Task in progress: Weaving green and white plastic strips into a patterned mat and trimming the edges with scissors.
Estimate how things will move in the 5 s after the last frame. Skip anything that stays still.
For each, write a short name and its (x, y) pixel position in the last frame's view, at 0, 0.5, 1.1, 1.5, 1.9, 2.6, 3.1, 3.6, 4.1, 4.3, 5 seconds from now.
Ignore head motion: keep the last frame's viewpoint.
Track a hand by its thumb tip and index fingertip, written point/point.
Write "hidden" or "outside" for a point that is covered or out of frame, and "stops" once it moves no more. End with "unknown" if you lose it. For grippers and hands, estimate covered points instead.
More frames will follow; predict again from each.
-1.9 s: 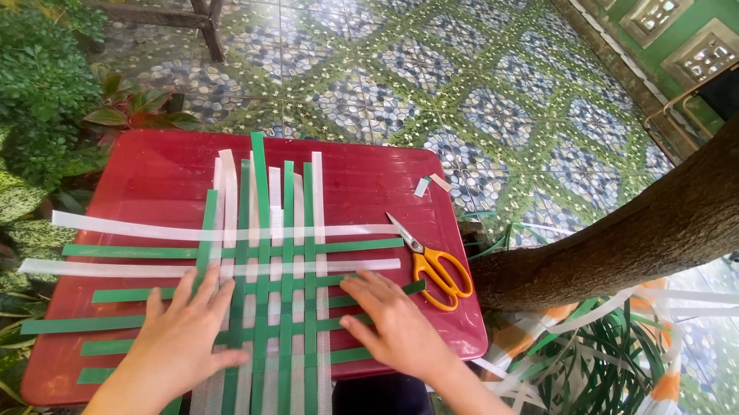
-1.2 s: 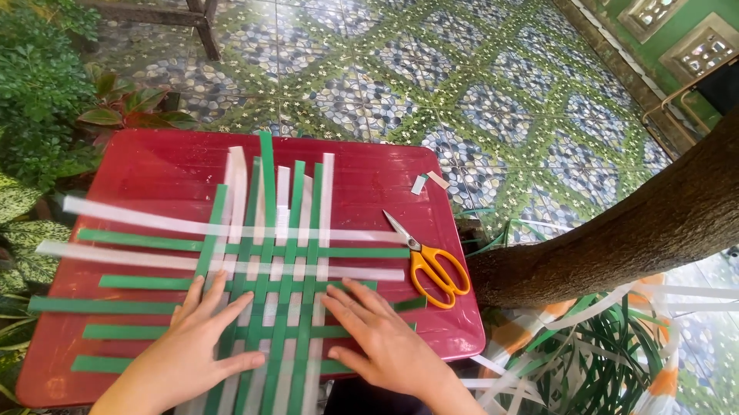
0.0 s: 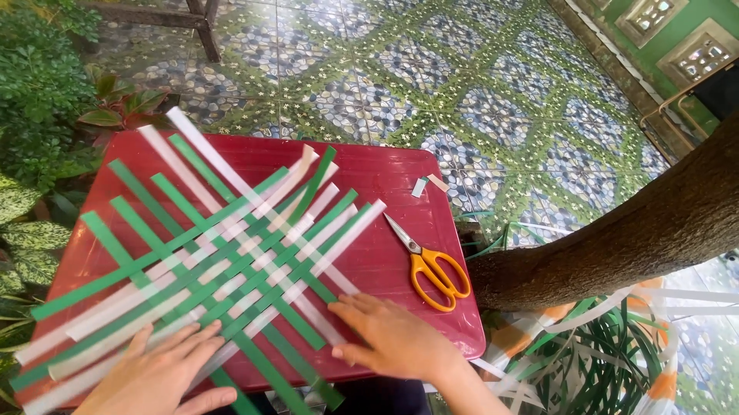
white plastic strip: hidden hidden hidden hidden hidden (489, 355) (590, 316) (403, 344) (392, 263) (407, 207) (502, 279)
left hand: (237, 395)/(226, 338) (272, 342)/(257, 278) (283, 342)/(267, 279) (283, 347)/(268, 279) (276, 347)/(266, 277) (273, 344)/(265, 276) (301, 314)/(275, 247) (336, 351)/(341, 334) (226, 305)/(245, 285) (267, 313)/(291, 289) (315, 294)/(318, 256)
right hand: (332, 352)/(327, 306) (295, 326)/(298, 285) (300, 301)/(320, 263) (300, 304)/(315, 268) (520, 305)/(518, 293) (484, 354)/(487, 355) (582, 322)/(565, 319) (410, 355)/(428, 358) (510, 279)/(539, 275) (574, 276)/(561, 238) (513, 282)/(460, 267)

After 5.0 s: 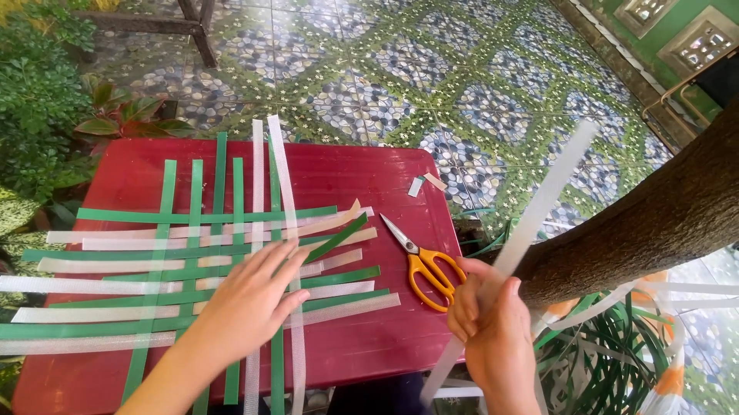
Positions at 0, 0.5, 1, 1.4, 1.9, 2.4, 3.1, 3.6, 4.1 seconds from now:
green and white woven strip mat: (216, 273) (219, 272) (216, 299) (218, 291) stops
white plastic strip: (497, 277) (356, 252) (343, 253) (348, 256) (418, 188) (384, 203) (398, 137) (367, 246) (380, 255)
left hand: (310, 296)/(313, 257) (329, 314)/(326, 264) (311, 306)/(328, 275) (308, 248)/(315, 229) (319, 241)/(320, 235) (319, 246)/(318, 240) (318, 239)/(315, 240) (319, 234)/(314, 239) (329, 247)/(315, 239)
right hand: (507, 279)/(454, 265) (352, 266)/(351, 255) (341, 243)/(343, 229) (345, 244)/(342, 230) (411, 195)/(412, 184) (369, 217)/(370, 217) (397, 146)/(376, 161) (362, 239)/(368, 218) (380, 239)/(386, 224)

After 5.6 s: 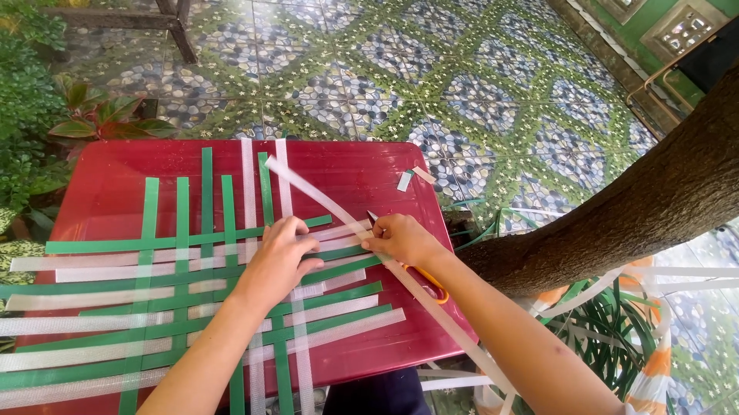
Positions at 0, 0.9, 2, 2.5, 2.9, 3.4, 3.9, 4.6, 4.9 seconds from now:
white plastic strip: (389, 263) (386, 260) (396, 260) (400, 257) (402, 253) (409, 256) (411, 252) (423, 255) (425, 256)
right hand: (367, 246)/(377, 245) (361, 245)/(383, 244) (384, 265)/(375, 245) (392, 266)/(383, 239) (395, 264)/(385, 235) (403, 266)/(387, 239) (400, 261)/(386, 238) (401, 249)/(387, 233) (402, 250)/(384, 231)

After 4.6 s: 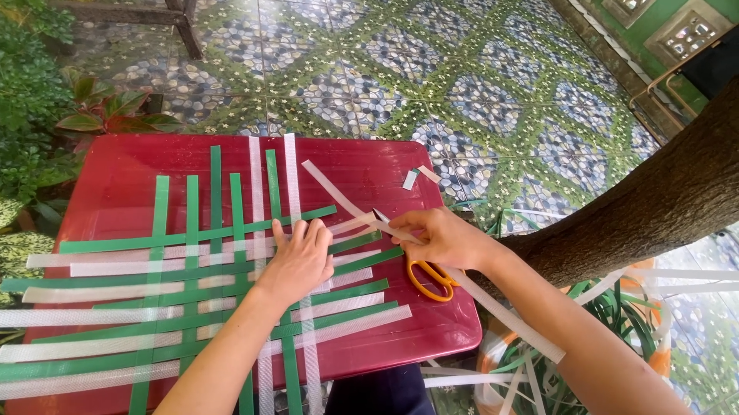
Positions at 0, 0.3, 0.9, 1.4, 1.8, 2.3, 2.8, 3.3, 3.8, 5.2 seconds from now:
white plastic strip: (427, 254) (429, 254) (421, 263) (431, 248) (434, 241) (431, 251) (432, 247) (420, 271) (403, 294) (401, 251)
left hand: (327, 261)/(324, 248) (328, 261)/(325, 249) (328, 261)/(323, 249) (327, 260)/(324, 249) (326, 260)/(323, 249) (327, 260)/(323, 248) (327, 259)/(324, 248) (327, 260)/(324, 250) (333, 260)/(332, 238) (344, 263)/(326, 256)
right hand: (406, 247)/(391, 231) (407, 249)/(389, 229) (411, 268)/(387, 242) (427, 259)/(398, 235) (425, 245)/(393, 230) (415, 245)/(385, 231) (414, 237)/(388, 225) (401, 258)/(381, 246) (383, 303)/(381, 260) (437, 268)/(408, 248)

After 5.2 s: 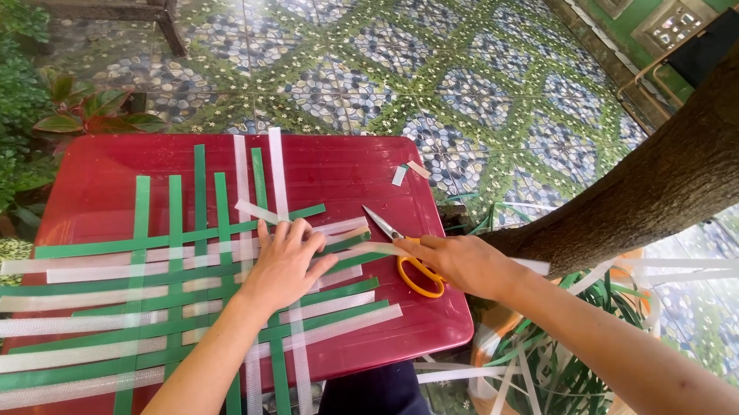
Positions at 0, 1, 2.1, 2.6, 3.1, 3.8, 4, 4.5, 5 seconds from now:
white plastic strip: (391, 249) (390, 242) (382, 285) (380, 276) (378, 273) (376, 292) (374, 298) (373, 289) (374, 289)
left hand: (336, 262)/(317, 255) (330, 257)/(318, 256) (332, 257)/(321, 245) (331, 256)/(317, 256) (332, 257)/(318, 255) (333, 256)/(320, 247) (332, 256)/(319, 248) (325, 249)/(316, 247) (348, 289)/(346, 287)
right hand: (428, 265)/(399, 246) (421, 252)/(391, 234) (391, 293)/(373, 285) (406, 288)/(383, 270) (405, 287)/(381, 267) (394, 310)/(382, 301) (391, 329)/(379, 296) (393, 330)/(400, 326) (408, 336)/(401, 313)

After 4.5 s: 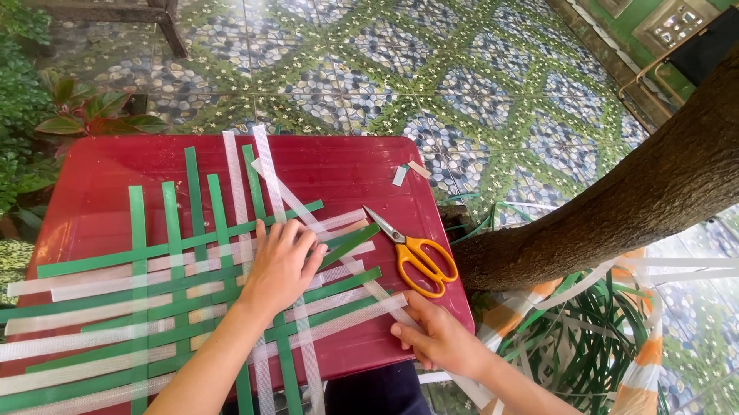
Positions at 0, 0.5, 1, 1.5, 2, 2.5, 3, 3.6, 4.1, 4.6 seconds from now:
white plastic strip: (372, 288) (372, 288) (373, 290) (371, 287) (371, 273) (369, 285) (365, 292) (359, 289) (346, 283) (325, 282)
left hand: (323, 249)/(314, 246) (346, 288)/(344, 286) (351, 324)/(344, 307) (350, 324)/(342, 307) (348, 324)/(342, 307) (350, 325)/(342, 308) (340, 330)/(337, 315) (315, 349)/(303, 260) (326, 342)/(311, 261) (326, 340)/(313, 263)
right hand: (392, 329)/(398, 325) (407, 335)/(399, 312) (406, 335)/(399, 318) (409, 331)/(402, 315) (424, 307)/(406, 297) (408, 325)/(396, 314) (395, 349)/(392, 315) (400, 351)/(398, 323) (377, 352)/(371, 318) (347, 363)/(346, 328)

